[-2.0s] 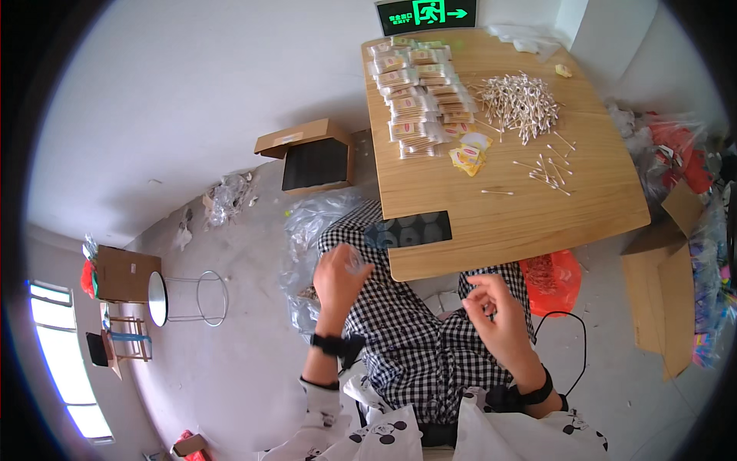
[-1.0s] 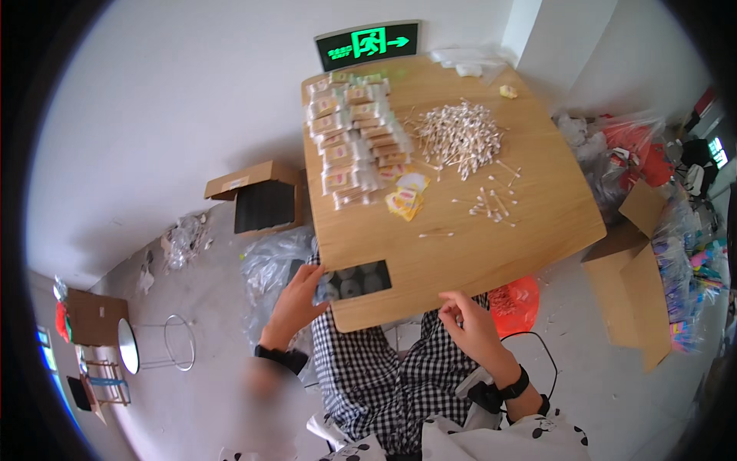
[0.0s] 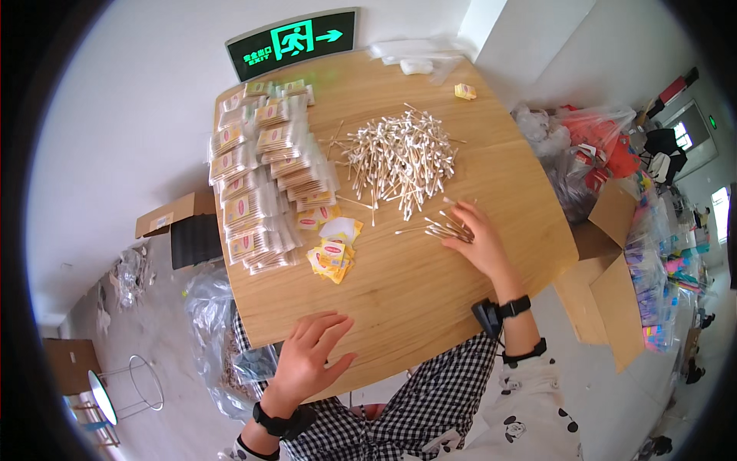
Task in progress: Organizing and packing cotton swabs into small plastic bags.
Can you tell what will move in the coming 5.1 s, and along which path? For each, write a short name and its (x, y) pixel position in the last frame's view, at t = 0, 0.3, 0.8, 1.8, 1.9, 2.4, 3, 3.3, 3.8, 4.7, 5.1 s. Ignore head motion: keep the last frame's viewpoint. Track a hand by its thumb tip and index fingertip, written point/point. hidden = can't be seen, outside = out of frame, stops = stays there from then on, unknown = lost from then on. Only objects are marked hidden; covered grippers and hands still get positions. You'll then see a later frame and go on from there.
bunch of cotton swabs: (449, 229) (390, 281) (376, 305) (393, 305) (398, 305) (391, 328) (387, 306) (388, 330) (371, 328) stops
single cotton swab: hidden hidden hidden (414, 309) (414, 309) (411, 293) hidden hidden hidden hidden hidden
left hand: (349, 356)/(349, 322) (366, 335)/(368, 308) (372, 284)/(366, 264) (416, 326)/(375, 290) (425, 325)/(380, 286) (426, 358)/(387, 313) (420, 332)/(379, 284) (421, 362)/(380, 314) (354, 346)/(320, 306) (331, 345)/(311, 301) (410, 359)/(367, 315)
right hand: (445, 241)/(455, 210) (407, 288)/(401, 276) (390, 320)/(378, 309) (419, 319)/(423, 285) (433, 316)/(434, 290) (435, 294)/(435, 293) (435, 309)/(431, 303) (429, 316)/(424, 307) (442, 315)/(425, 289) (419, 318)/(410, 291) (406, 331)/(405, 325)

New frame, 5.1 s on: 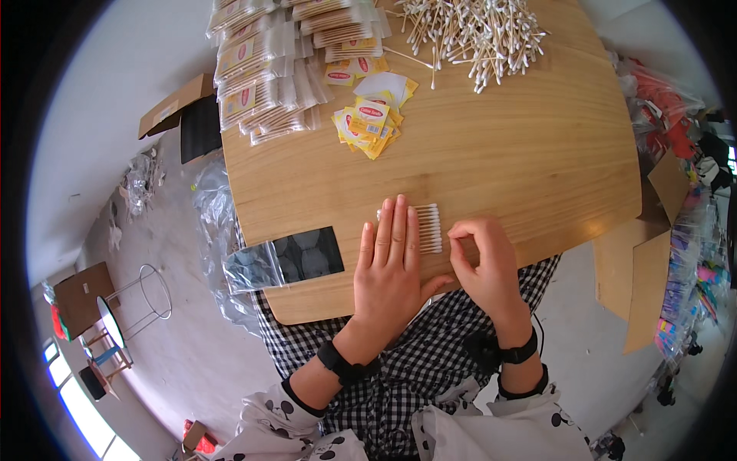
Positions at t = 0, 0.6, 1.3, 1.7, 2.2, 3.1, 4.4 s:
single cotton swab: hidden hidden hidden (423, 250) (475, 248) hidden hidden
left hand: (450, 278)/(408, 210) (451, 276)/(410, 209) (430, 293)/(392, 229) (445, 298)/(403, 231) (445, 298)/(404, 229) (377, 253)/(352, 181) (440, 305)/(402, 241)
right hand: (455, 241)/(458, 233) (495, 248)/(493, 235) (517, 268)/(522, 265) (450, 248)/(456, 250) (502, 256)/(506, 255) (478, 237)/(458, 186) (538, 268)/(538, 255)

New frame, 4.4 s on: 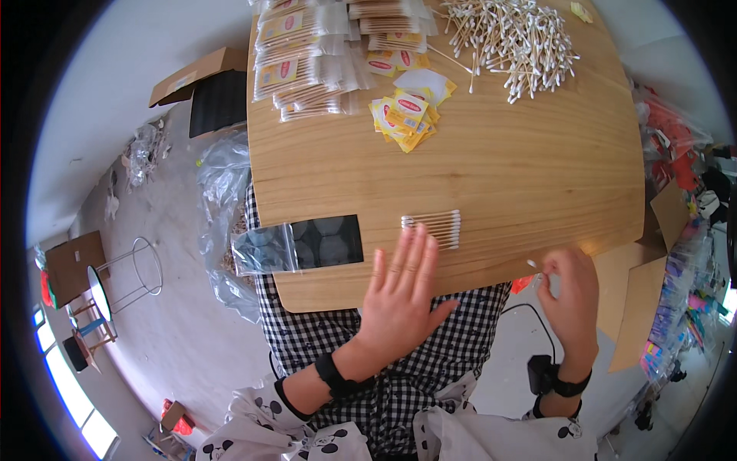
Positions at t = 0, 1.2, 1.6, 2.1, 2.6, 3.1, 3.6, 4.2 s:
bunch of cotton swabs: (433, 229) (440, 236) (440, 236) (440, 238) stops
small bunch of cotton swabs: hidden hidden hidden hidden hidden hidden (473, 74) (496, 148)
left hand: (450, 304)/(422, 237) (464, 291)/(429, 217) unknown
right hand: (547, 277)/(549, 265) (489, 243)/(475, 243) (477, 248)/(463, 251) (479, 244)/(465, 247) (479, 244)/(465, 239) (490, 228)/(478, 217) (468, 81)/(476, 63) (505, 168)/(516, 162)

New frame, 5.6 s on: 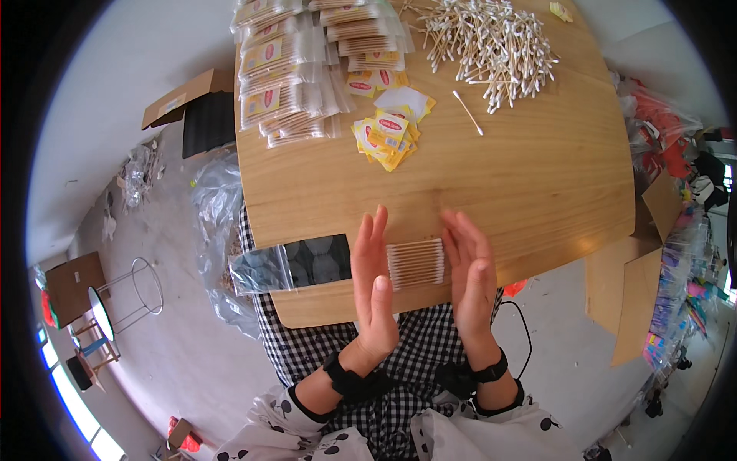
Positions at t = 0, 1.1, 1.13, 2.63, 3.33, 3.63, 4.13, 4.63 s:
small clear plastic bag: (261, 271) (261, 271) (261, 271) (281, 267) (276, 270) (275, 270) (263, 264) (267, 270)
bunch of cotton swabs: (416, 263) (408, 263) (405, 263) (317, 258) (307, 260) (303, 260) (299, 257) (285, 269)
left hand: (384, 276)/(363, 213) (375, 312)/(383, 291) (371, 308)/(377, 279) (301, 285)/(288, 241) (295, 283)/(284, 243) (297, 283)/(283, 243) (301, 283)/(280, 254) (292, 277)/(259, 237)
right hand: (488, 259)/(463, 213) (413, 230)/(408, 184) (413, 231)/(406, 184) (321, 224)/(303, 184) unknown

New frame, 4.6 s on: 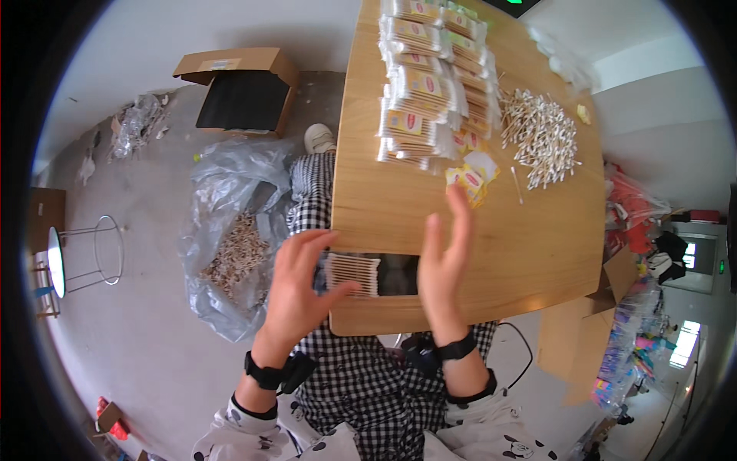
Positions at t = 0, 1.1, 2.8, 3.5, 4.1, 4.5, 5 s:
yellow paper label: (470, 182) (469, 193) (356, 275) (355, 276) (351, 276) hidden hidden
left hand: (354, 285)/(333, 238) (343, 276)/(322, 242) (340, 273)/(328, 248) (323, 254)/(315, 245) (326, 241)/(317, 259) (380, 315)/(353, 262) (393, 332)/(366, 268)
right hand: (433, 217)/(450, 189) (474, 198)/(479, 197) (370, 307)/(366, 284) (432, 276)/(419, 234) (416, 280)/(404, 233) (393, 252)/(392, 237) (379, 257)/(378, 249)

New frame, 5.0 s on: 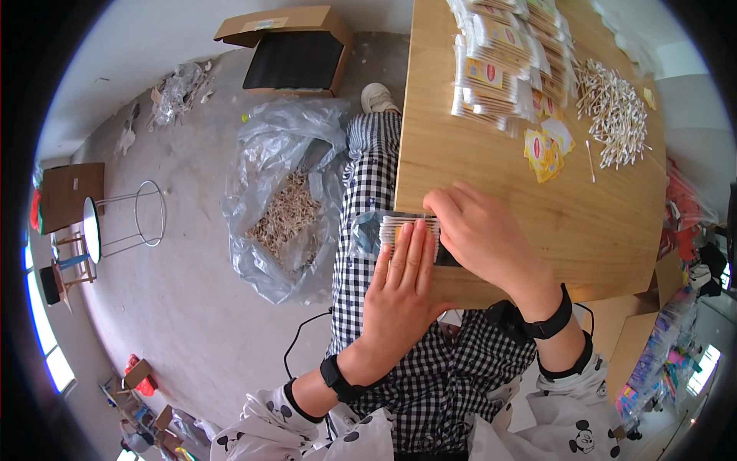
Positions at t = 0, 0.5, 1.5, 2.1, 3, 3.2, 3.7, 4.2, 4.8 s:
single cotton swab: (591, 161) (591, 161) (591, 161) (562, 177) (449, 223) (447, 221) (449, 220) (443, 221) hidden
single cotton swab: (411, 214) (454, 223) hidden hidden hidden hidden hidden hidden hidden
left hand: (447, 307)/(427, 234) (448, 304)/(425, 233) (437, 301)/(411, 230) (441, 304)/(415, 236) unknown
right hand: (444, 223)/(443, 214) (491, 236)/(493, 221) (604, 325)/(606, 321) (566, 200)/(567, 196) (480, 237)/(475, 229) (482, 236)/(472, 223) (485, 236)/(476, 223) (475, 235)/(470, 225) (458, 223)/(450, 205)

